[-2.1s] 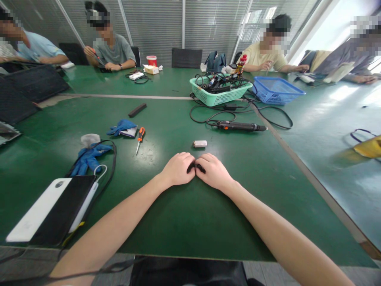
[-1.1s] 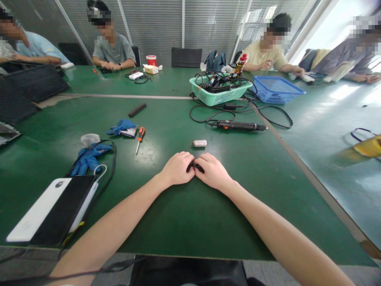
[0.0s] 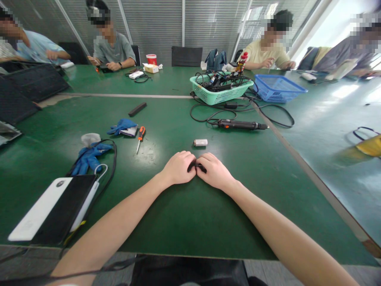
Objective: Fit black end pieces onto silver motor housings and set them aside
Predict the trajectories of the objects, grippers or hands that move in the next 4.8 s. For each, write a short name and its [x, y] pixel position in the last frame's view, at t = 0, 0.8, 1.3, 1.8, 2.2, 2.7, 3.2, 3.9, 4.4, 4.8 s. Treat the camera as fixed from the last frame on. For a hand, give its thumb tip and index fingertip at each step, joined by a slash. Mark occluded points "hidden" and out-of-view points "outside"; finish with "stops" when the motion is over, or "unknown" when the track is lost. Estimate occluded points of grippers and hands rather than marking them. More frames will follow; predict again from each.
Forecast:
silver motor housing: [202, 168] [203, 167] [203, 168] [203, 168] [203, 168] [207, 165] [261, 149] [267, 157] stops
silver motor housing: [201, 142] [201, 142] [201, 142] [201, 142] [201, 142] [201, 142] [201, 142] [201, 142] [198, 146] [200, 157]
black end piece: [192, 165] [192, 165] [192, 165] [192, 165] [192, 165] [191, 165] [192, 166] [191, 166] [189, 162] [189, 158]
left hand: [194, 168]/[193, 166] [193, 168]/[193, 166] [193, 168]/[193, 167] [194, 168]/[193, 166] [193, 168]/[194, 167] [193, 168]/[194, 166] [192, 168]/[194, 166] [191, 168]/[193, 166] [189, 163]/[190, 163] [191, 160]/[191, 158]
right hand: [198, 167]/[197, 168] [199, 167]/[197, 169] [199, 167]/[197, 169] [199, 167]/[197, 169] [199, 167]/[198, 170] [205, 165]/[204, 167] [253, 150]/[255, 151] [237, 142]/[237, 138] [197, 149]/[194, 144] [198, 160]/[195, 154]

